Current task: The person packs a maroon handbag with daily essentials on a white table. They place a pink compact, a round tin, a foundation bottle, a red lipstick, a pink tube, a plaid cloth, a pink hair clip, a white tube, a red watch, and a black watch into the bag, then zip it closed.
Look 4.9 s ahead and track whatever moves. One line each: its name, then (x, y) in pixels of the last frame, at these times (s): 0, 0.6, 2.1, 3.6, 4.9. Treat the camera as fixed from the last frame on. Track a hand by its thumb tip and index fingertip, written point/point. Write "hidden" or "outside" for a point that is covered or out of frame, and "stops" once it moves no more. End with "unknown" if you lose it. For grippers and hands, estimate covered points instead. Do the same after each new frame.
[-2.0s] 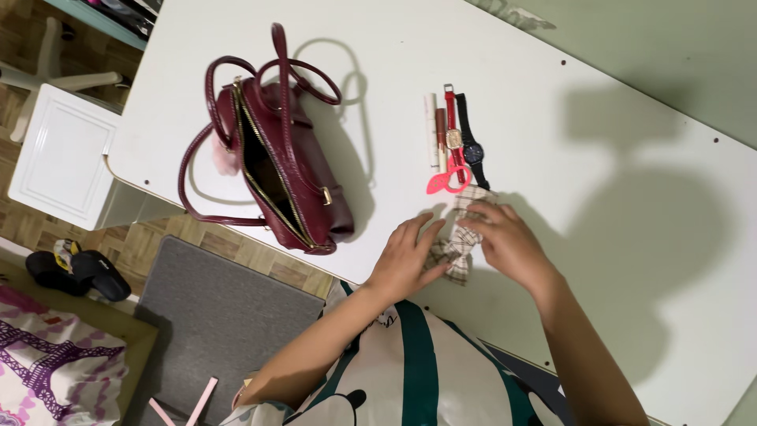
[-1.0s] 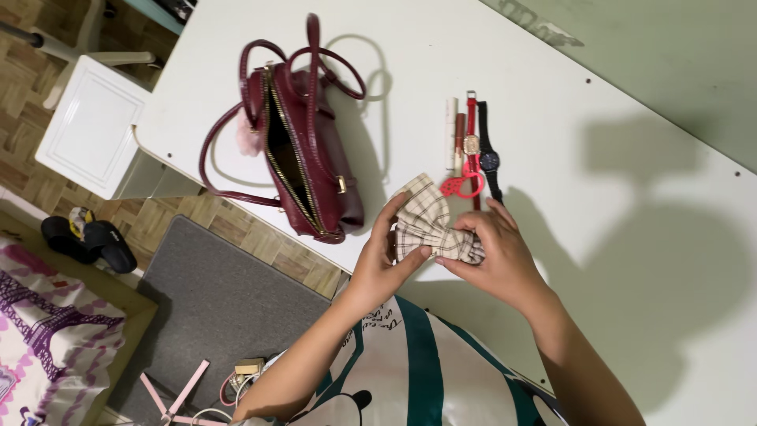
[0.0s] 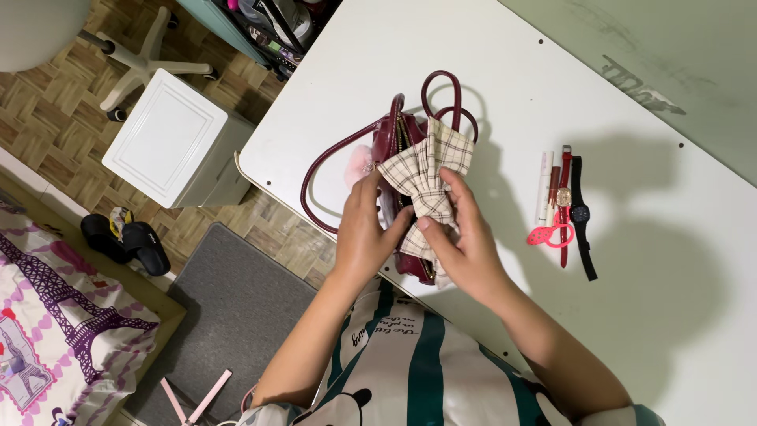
maroon handbag: (400, 178) (405, 197) (407, 190) (402, 186) (402, 186)
plaid cloth bow: (429, 189) (434, 168) (408, 174) hidden hidden
pink hair clip: (550, 235) (550, 235) (550, 235) (530, 225) (437, 225)
left hand: (407, 212)/(379, 169) (375, 206)/(369, 198) (369, 212)/(374, 183) (504, 262)/(519, 233) (423, 235)/(420, 216)
right hand: (423, 222)/(442, 173) (428, 211)/(437, 171) (420, 217)/(407, 199) (522, 244)/(525, 235) (458, 239)/(451, 228)

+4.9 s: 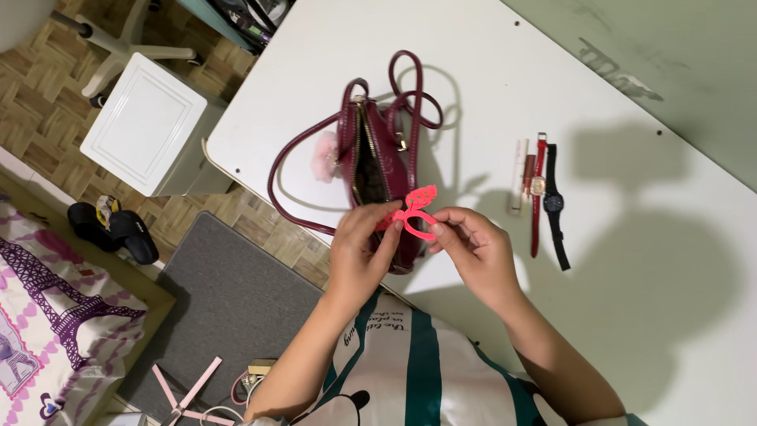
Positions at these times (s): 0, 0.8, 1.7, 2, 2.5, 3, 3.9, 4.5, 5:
pink hair clip: (415, 214) (370, 196) (381, 209) stops
white tube: (518, 175) (518, 175) (518, 175) (518, 175) (518, 177) (509, 177) (487, 202) (397, 220) hidden
left hand: (401, 224)/(398, 204) (373, 215)/(368, 180) (371, 216)/(365, 180) (448, 232)/(457, 199) (500, 216)/(506, 180) (493, 210)/(494, 180) (466, 231)/(464, 202) (369, 203)/(371, 172) (366, 204)/(369, 173)
right hand: (438, 228)/(431, 217) (392, 229)/(392, 218) (410, 252)/(412, 236) (483, 230)/(487, 217) (512, 207)/(520, 194) (506, 209)/(509, 196) (489, 250)/(491, 210) (412, 253)/(404, 216) (400, 232)/(404, 197)

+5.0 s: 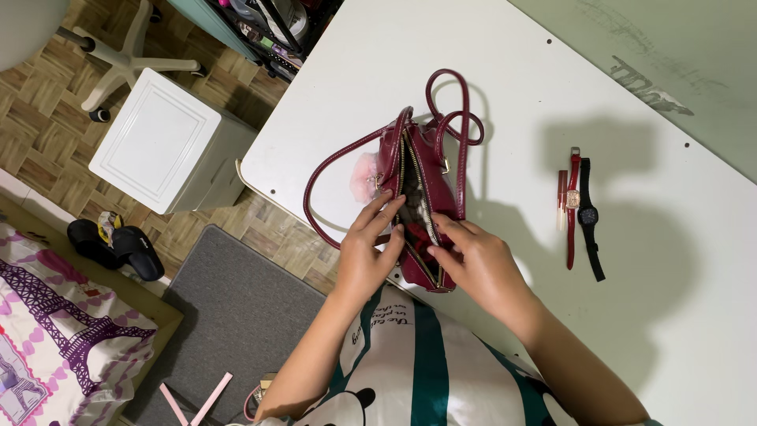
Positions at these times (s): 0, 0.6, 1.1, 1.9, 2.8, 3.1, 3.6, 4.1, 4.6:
reddish lipstick tube: (562, 199) (562, 199) (555, 200) (532, 209) (421, 234) (445, 216) (441, 238) hidden hidden
left hand: (401, 225)/(404, 195) (395, 231)/(393, 202) (504, 264)/(516, 226) (520, 249)/(534, 219) (412, 238)/(404, 205) (394, 239)/(392, 208) stops
right hand: (433, 251)/(435, 216) (458, 249)/(460, 219) (542, 225)/(553, 213) (524, 240)/(529, 225) (434, 269)/(433, 253) (455, 250)/(455, 232) (458, 239)/(457, 226) (430, 247)/(440, 228) (451, 259)/(451, 245)

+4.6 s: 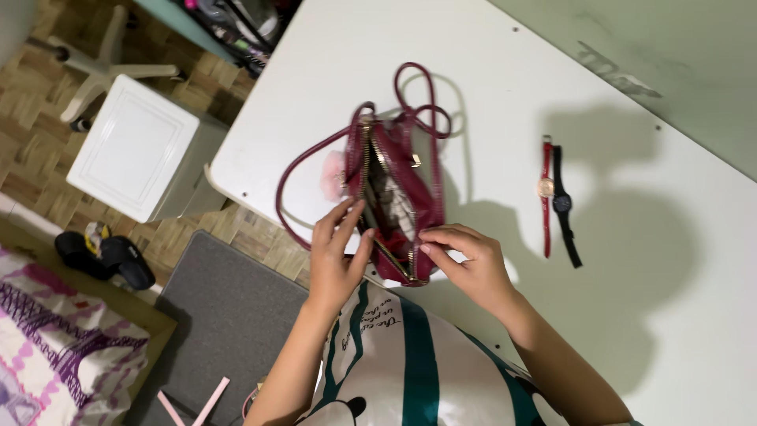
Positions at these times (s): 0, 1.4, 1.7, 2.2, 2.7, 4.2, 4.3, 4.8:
red strap watch: (545, 188) (510, 208) (524, 219) (496, 248) (422, 235) hidden hidden hidden
left hand: (371, 233)/(362, 202) (501, 220)/(490, 191) (504, 228)/(501, 200) (483, 259)/(487, 223) (382, 221)/(360, 184) (361, 217)/(357, 189) (360, 217)/(356, 189) (399, 232)/(389, 201)
right hand: (426, 248)/(425, 235) (499, 218)/(512, 195) (512, 231)/(525, 208) (496, 265)/(491, 230) (431, 247)/(421, 216) (420, 256)/(407, 248) (422, 255)/(411, 249) (466, 253)/(454, 245)

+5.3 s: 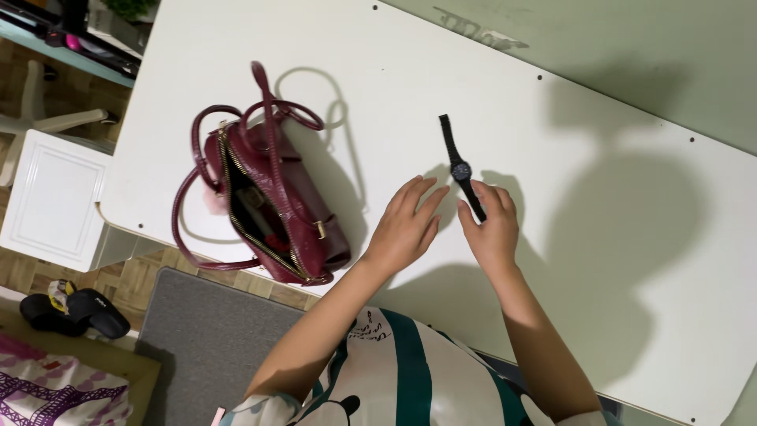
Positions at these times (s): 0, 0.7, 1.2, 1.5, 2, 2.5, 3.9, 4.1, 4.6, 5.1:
maroon handbag: (276, 201) (276, 201) (276, 201) (276, 201) (276, 201) (289, 219) (289, 221) (300, 218) (306, 227) (306, 228)
black watch: (461, 172) (465, 180) (437, 207) (376, 227) (291, 226) (282, 197) hidden hidden hidden hidden
left hand: (437, 219)/(446, 186) (455, 195)/(447, 162) (419, 218)/(411, 179) (360, 242)/(349, 193) (274, 239)/(264, 204) (263, 237)/(247, 205) (246, 180)/(235, 150) (222, 175)/(220, 147) (247, 180)/(245, 154) (251, 173)/(236, 171)
right hand: (461, 203)/(473, 183) (455, 190)/(472, 168) (435, 227)/(439, 186) (393, 260)/(384, 200) (314, 256)/(303, 204) (297, 224)/(292, 178) (251, 154)/(245, 146) (254, 145)/(262, 142) (260, 161)/(262, 153) (255, 149)/(240, 133)

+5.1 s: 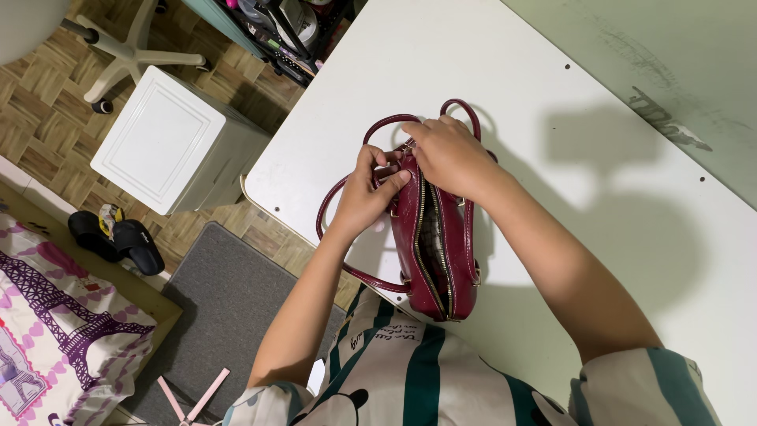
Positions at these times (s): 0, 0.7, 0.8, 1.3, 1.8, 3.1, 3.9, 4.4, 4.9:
maroon handbag: (432, 234) (428, 232) (428, 233) (426, 244) (425, 239) (410, 212) (424, 228) (430, 225) (430, 225)
left hand: (409, 170)/(388, 163) (403, 169)/(398, 147) (384, 150)/(386, 143) (397, 187)/(430, 176) (403, 181)/(437, 182) (401, 191)/(416, 168) (354, 257)/(332, 231) (392, 292)/(385, 298) (377, 288)/(372, 288)
right hand: (417, 148)/(406, 129) (434, 181)/(420, 177) (431, 199)/(415, 197) (434, 194)/(431, 200) (445, 247)/(437, 252) (432, 307)/(426, 298) (433, 311)/(472, 256) (485, 314)/(483, 309) (484, 316)/(484, 313)

